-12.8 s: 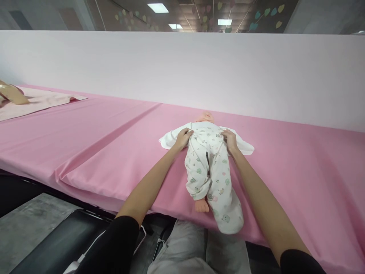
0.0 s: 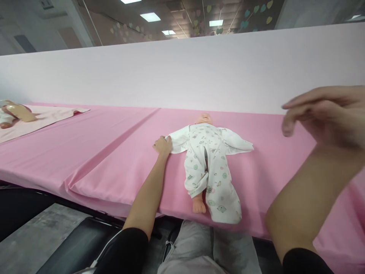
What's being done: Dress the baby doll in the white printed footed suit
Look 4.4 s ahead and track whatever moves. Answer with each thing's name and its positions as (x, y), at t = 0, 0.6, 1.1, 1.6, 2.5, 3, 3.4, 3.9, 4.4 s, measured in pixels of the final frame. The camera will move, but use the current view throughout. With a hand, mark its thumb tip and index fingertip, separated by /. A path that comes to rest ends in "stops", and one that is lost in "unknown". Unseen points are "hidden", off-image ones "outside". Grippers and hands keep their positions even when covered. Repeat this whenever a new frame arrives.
left hand: (169, 137)/(166, 139) (189, 132)/(191, 129) (201, 129)/(202, 122) (212, 137)/(217, 138) (199, 125)/(196, 119) (205, 124)/(207, 119) unknown
right hand: (295, 101)/(277, 107) (238, 142)/(242, 142) (234, 127)/(235, 125) (208, 135)/(210, 133) (208, 132)/(208, 131) (217, 128)/(217, 130) (209, 122)/(210, 125) (215, 123)/(213, 122) (212, 125)/(209, 123)

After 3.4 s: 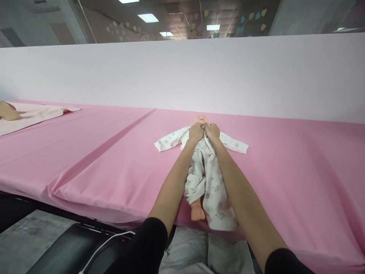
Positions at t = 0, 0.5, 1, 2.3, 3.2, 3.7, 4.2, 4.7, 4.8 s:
right hand: (205, 124)/(205, 128) (210, 125)/(208, 125) (208, 128)/(204, 126) (207, 128)/(205, 126) (207, 129)/(207, 126) (208, 129)/(210, 126) (208, 128)/(205, 127) (210, 132)/(208, 131) (210, 131)/(208, 130)

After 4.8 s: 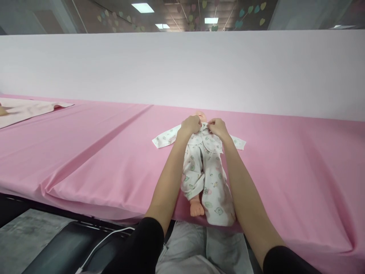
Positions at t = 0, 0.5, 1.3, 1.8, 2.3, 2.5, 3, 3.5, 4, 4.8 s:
left hand: (197, 127)/(202, 128) (197, 131)/(202, 131) (200, 128)/(204, 126) (199, 128)/(202, 125) (197, 126)/(202, 124) (199, 127)/(201, 124) (200, 129)/(200, 123) (200, 128)/(198, 122) (197, 128)/(198, 121) (198, 127)/(201, 119)
right hand: (209, 127)/(206, 126) (209, 128)/(206, 120) (207, 129)/(206, 124) (207, 130)/(202, 123) (206, 130)/(201, 122) (201, 131)/(199, 123) (203, 130)/(200, 124) (202, 132)/(199, 125) (201, 132)/(200, 125) (203, 129)/(204, 123)

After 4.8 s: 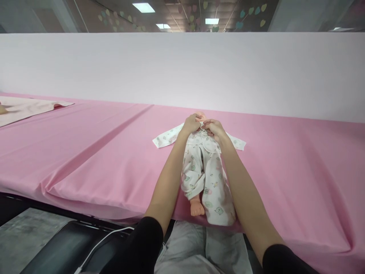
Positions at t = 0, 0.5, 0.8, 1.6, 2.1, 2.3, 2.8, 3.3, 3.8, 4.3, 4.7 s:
left hand: (198, 127)/(201, 119) (199, 126)/(204, 116) (203, 125)/(207, 116) (200, 144)/(202, 136) (201, 135)/(202, 133) (201, 137)/(202, 136) (201, 136)/(202, 134) (200, 138)/(201, 131) stops
right hand: (204, 129)/(205, 123) (206, 127)/(208, 122) (207, 125)/(206, 125) (209, 132)/(205, 123) (206, 137)/(200, 123) (206, 136)/(201, 122) (204, 134)/(202, 122) (205, 134)/(201, 125) (204, 137)/(199, 125) stops

